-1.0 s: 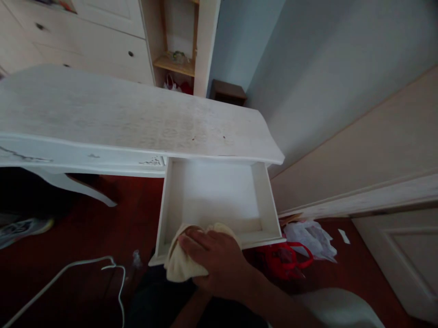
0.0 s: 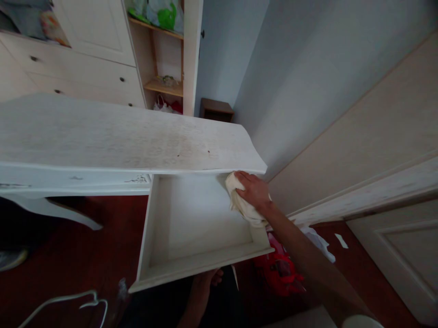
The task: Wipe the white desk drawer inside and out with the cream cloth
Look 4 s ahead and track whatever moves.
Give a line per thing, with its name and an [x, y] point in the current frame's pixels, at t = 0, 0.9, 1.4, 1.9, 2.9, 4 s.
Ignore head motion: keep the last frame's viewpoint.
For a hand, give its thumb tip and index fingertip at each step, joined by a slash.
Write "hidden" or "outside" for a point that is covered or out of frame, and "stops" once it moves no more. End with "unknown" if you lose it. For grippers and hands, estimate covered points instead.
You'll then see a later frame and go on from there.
cream cloth: [242, 199] [139, 251] [205, 225] [174, 216] hidden [228, 219]
white desk drawer: [201, 223] [211, 218] [210, 218] [212, 219] [212, 217] [204, 222]
right hand: [238, 188]/[234, 173] [143, 264]/[125, 243] [212, 205]/[213, 189] [165, 193]/[167, 180] unknown

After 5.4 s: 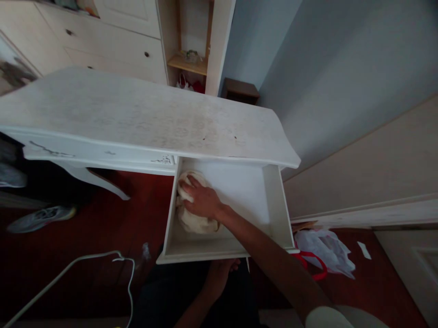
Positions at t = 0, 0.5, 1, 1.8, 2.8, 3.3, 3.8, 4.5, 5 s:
cream cloth: [194, 204] [184, 240] [234, 237] [252, 192] [179, 243] [271, 230] [288, 117] [249, 135] [256, 136]
right hand: [183, 201]/[181, 181] [180, 247]/[171, 217] [237, 261]/[225, 234] [260, 181]/[255, 168] [184, 281]/[171, 264] [280, 235]/[261, 224] [340, 93]/[334, 75] [257, 141]/[264, 117] [296, 131]/[281, 139]

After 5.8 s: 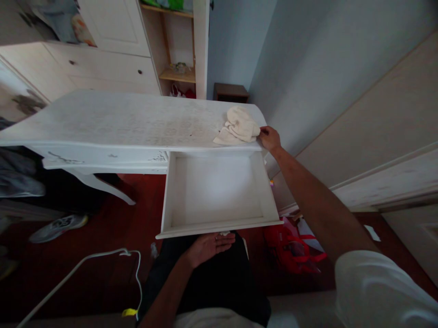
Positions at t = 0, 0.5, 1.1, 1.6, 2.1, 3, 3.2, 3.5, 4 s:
cream cloth: [237, 127] [237, 127] [237, 127] [237, 127] [237, 127] [237, 127] [240, 126] [240, 130] [186, 164]
white desk drawer: [218, 190] [218, 190] [216, 175] [216, 162] [218, 159] stops
left hand: [218, 234]/[229, 234] [224, 229]/[228, 234] [220, 199]/[227, 207] [217, 170]/[223, 176] [215, 157]/[220, 160] [236, 103]/[229, 101] [257, 118]/[238, 97] [247, 133]/[245, 113] [189, 171]/[181, 154]
right hand: [259, 132]/[257, 131] [259, 133]/[257, 131] [258, 134]/[257, 132] [258, 135]/[256, 132] [258, 135]/[255, 132] [237, 178]/[234, 179] [227, 197]/[225, 198] [259, 170]/[256, 170] [269, 139]/[266, 137]

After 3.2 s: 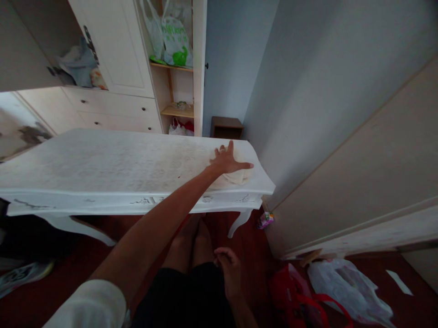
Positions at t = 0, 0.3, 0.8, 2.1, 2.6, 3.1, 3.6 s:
cream cloth: [233, 168] [234, 169] [174, 209] [217, 210] [207, 212] [194, 214] [164, 212]
left hand: [249, 164]/[229, 141] [240, 175]/[237, 154] [175, 221]/[167, 203] [223, 206]/[208, 207] unknown
right hand: [219, 252]/[216, 253] [254, 219]/[252, 219] [263, 182]/[260, 179] [255, 174]/[255, 173] stops

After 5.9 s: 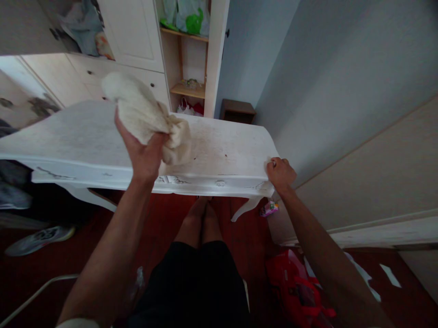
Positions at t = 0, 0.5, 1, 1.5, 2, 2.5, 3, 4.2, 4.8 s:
cream cloth: [147, 117] [209, 150] stops
white desk drawer: [220, 185] [220, 185] [220, 185] [219, 186] [219, 187] [218, 192] [218, 205] [216, 223] [215, 223]
left hand: [165, 132]/[124, 98] [210, 161]/[213, 137] [157, 138]/[160, 136] [160, 140]/[163, 138] [159, 139]/[162, 137] [159, 138]/[161, 137] [159, 139]/[161, 138] [161, 141]/[163, 141] [233, 161]/[220, 136]
right hand: [272, 163]/[272, 160] [273, 163]/[272, 160] [271, 171]/[268, 167] [227, 184]/[216, 193] [221, 181]/[215, 187] [220, 195]/[213, 203] [222, 224]/[215, 235] [219, 268]/[209, 275] [220, 267]/[208, 273]

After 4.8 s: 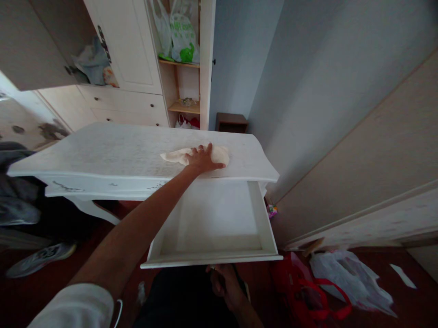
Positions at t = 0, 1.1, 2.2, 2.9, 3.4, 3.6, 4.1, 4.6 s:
cream cloth: [201, 156] [189, 211] hidden [246, 196] [245, 202] [244, 212] [240, 237] [199, 239]
left hand: [225, 164]/[212, 144] [209, 213]/[190, 204] unknown

